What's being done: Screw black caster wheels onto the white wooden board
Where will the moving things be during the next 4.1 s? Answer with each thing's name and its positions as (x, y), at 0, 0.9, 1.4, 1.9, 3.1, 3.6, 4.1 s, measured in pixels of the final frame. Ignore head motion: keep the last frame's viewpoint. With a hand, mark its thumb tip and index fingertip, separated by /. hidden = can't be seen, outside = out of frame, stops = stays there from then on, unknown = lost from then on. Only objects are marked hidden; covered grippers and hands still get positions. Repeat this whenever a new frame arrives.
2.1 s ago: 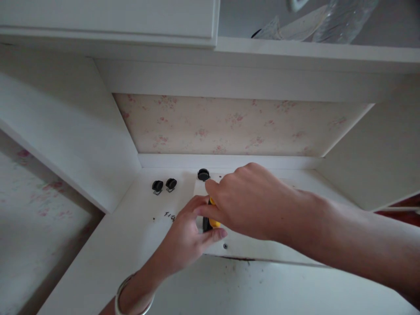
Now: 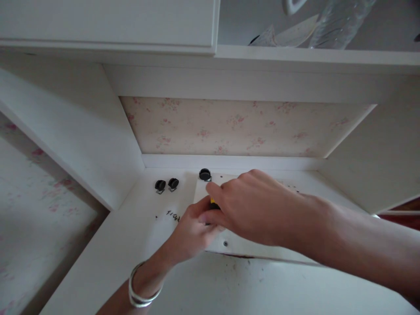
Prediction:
left hand: (226, 223)/(222, 218) (234, 227)/(222, 223) (238, 226)/(228, 217) (239, 227)/(225, 225) (230, 225)/(225, 224) (226, 224)/(219, 224) (226, 224)/(224, 218)
right hand: (217, 211)/(219, 204) (222, 216)/(223, 208) (216, 215)/(229, 204) (226, 211)/(227, 209) (222, 210)/(227, 212) (209, 208)/(221, 207) (206, 211)/(218, 206)

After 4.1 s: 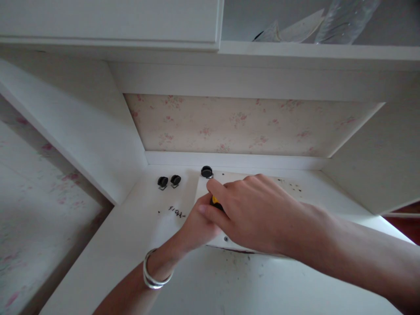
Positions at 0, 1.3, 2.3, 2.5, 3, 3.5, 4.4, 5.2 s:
yellow and black screwdriver: (216, 203) (219, 208) (225, 213) (227, 210) (224, 215) (228, 210) (223, 216) (228, 217)
left hand: (226, 218)/(224, 212) (229, 221)/(227, 216) (215, 231)/(213, 205) (163, 223)/(165, 217) (155, 218)/(157, 216) (159, 212)/(162, 209) (161, 210)/(165, 210) (163, 209)/(163, 213)
right hand: (207, 204)/(219, 200) (219, 215)/(221, 205) (221, 218)/(231, 212) (218, 215)/(237, 206) (217, 222)/(231, 214) (218, 218)/(234, 211) (223, 224)/(230, 217) (227, 227)/(236, 222)

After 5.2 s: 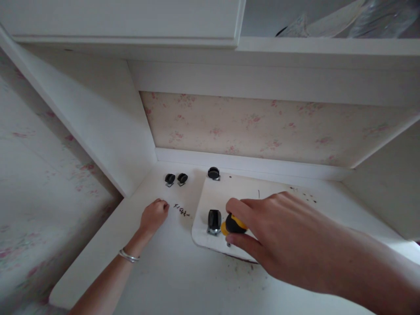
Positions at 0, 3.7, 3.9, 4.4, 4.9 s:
yellow and black screwdriver: (234, 224) (282, 245) (264, 236) (247, 233) (246, 232)
left hand: (168, 205)/(168, 210) (199, 234)/(195, 221) (200, 233)/(195, 218) (204, 232)/(198, 211) (204, 230)/(199, 211)
right hand: (232, 234)/(242, 230) (291, 243)/(294, 237) (265, 232)/(266, 225) (251, 231)/(253, 221) (249, 230)/(252, 220)

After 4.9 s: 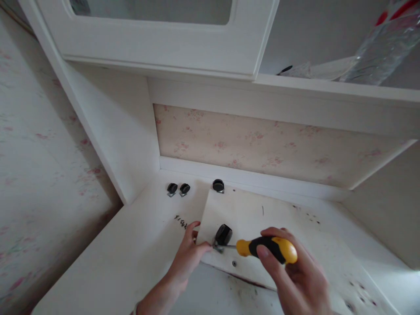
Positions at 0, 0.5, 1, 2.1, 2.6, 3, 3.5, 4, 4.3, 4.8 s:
yellow and black screwdriver: (259, 248) (258, 246) (258, 244) (254, 242) (234, 227) (202, 217) (208, 216) (213, 216) (209, 212) (221, 217)
right hand: (262, 245)/(264, 235) (260, 245)/(260, 235) (258, 243)/(259, 234) (254, 238)/(256, 231) (229, 228)/(232, 224) (205, 219)/(206, 214) (213, 219)/(203, 216) (215, 213)/(214, 212) (216, 216)/(208, 209) (215, 214)/(227, 211)

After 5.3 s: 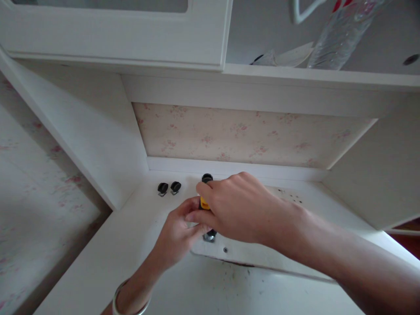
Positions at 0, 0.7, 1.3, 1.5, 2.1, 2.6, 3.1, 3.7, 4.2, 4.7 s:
yellow and black screwdriver: (205, 205) (204, 210) (207, 207) (206, 210) (208, 209) (205, 211) (205, 210) (205, 211) (203, 213) (203, 210)
left hand: (211, 221)/(208, 212) (210, 226)/(209, 218) (214, 226)/(210, 222) (214, 225)/(214, 221) (211, 226)/(216, 219) (212, 227)/(215, 221) (210, 227)/(216, 221) (211, 228)/(215, 222) (212, 232)/(214, 226) (152, 222)/(153, 220)
right hand: (198, 210)/(209, 201) (197, 215)/(207, 203) (204, 211)/(217, 209) (200, 214)/(206, 204) (197, 222)/(217, 208) (194, 226)/(206, 207) (197, 223)/(212, 212) (192, 224)/(208, 210) (192, 228)/(206, 210) (197, 218)/(208, 208)

